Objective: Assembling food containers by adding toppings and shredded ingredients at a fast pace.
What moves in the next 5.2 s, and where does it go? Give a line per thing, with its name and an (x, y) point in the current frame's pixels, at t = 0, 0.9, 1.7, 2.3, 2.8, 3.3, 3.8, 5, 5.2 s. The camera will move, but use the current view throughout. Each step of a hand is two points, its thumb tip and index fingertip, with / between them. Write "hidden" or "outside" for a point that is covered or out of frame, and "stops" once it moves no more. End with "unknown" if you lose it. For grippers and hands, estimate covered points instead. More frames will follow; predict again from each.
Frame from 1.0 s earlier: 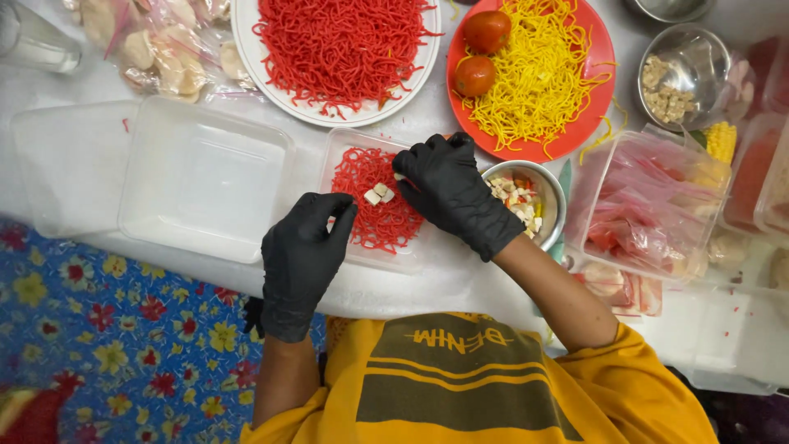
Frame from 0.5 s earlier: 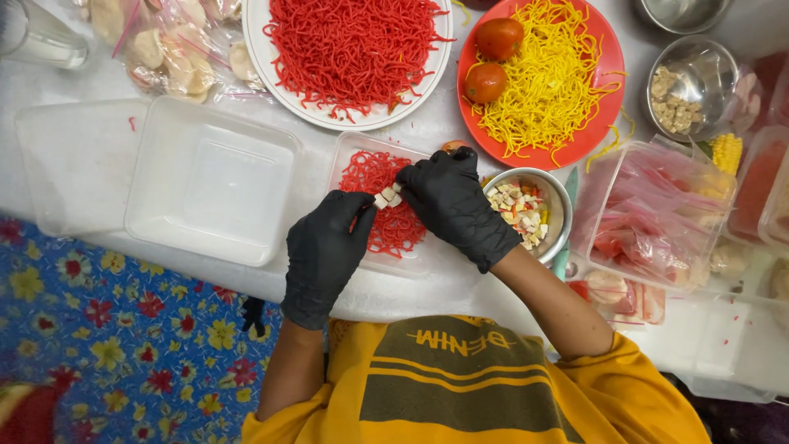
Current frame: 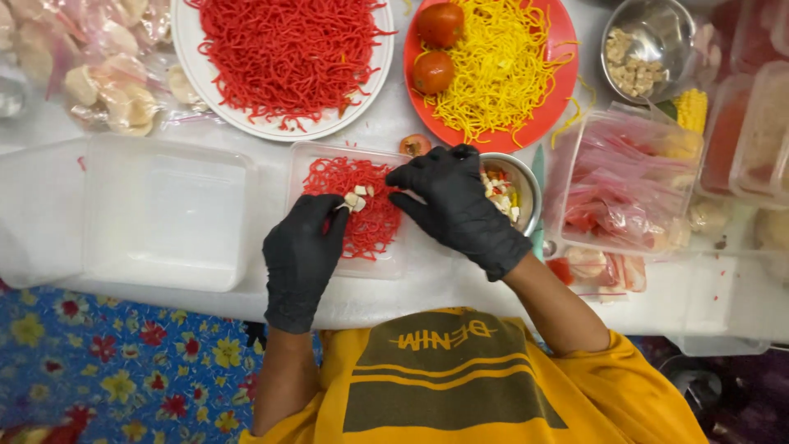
small white food cube: hidden hidden hidden (460, 216) (407, 211) (388, 200) (348, 187) stops
left hand: (344, 211)/(341, 199) (346, 220)/(344, 211) (338, 219)/(337, 212) (363, 227)/(362, 216) (396, 231)/(394, 211) (340, 211)/(337, 198) (331, 199)/(321, 197) (337, 203)/(330, 190) (334, 202)/(326, 189)
right hand: (393, 199)/(396, 184) (506, 215)/(505, 197) (500, 219)/(499, 203) (459, 226)/(459, 204) (407, 219)/(409, 192) (385, 211)/(386, 189) (353, 189)/(349, 179) (367, 185)/(365, 183) (366, 189)/(365, 190)

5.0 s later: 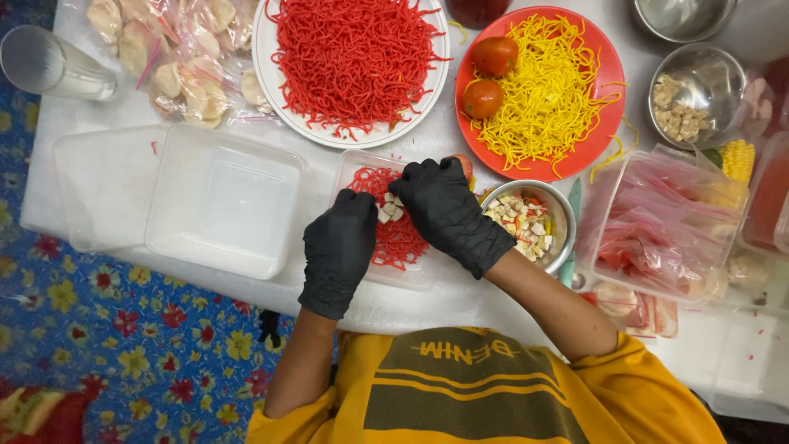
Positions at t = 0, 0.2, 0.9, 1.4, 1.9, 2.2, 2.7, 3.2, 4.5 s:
small white food cube: hidden hidden hidden hidden hidden hidden (460, 245) (380, 204) (390, 195)
left hand: (378, 208)/(373, 196) (375, 207)/(369, 195) (392, 218)/(388, 209) (401, 224)/(400, 218) (395, 226)/(394, 219) (399, 225)/(399, 217) (461, 252)/(472, 229) (379, 211)/(385, 196) (385, 201)/(389, 191)
right hand: (407, 196)/(406, 194) (406, 199)/(404, 200) (558, 221)/(556, 208) (501, 229)/(496, 214) (487, 230)/(495, 214) (487, 224)/(495, 215) (465, 251)/(463, 237) (469, 244)/(465, 229) (537, 250)/(541, 231)

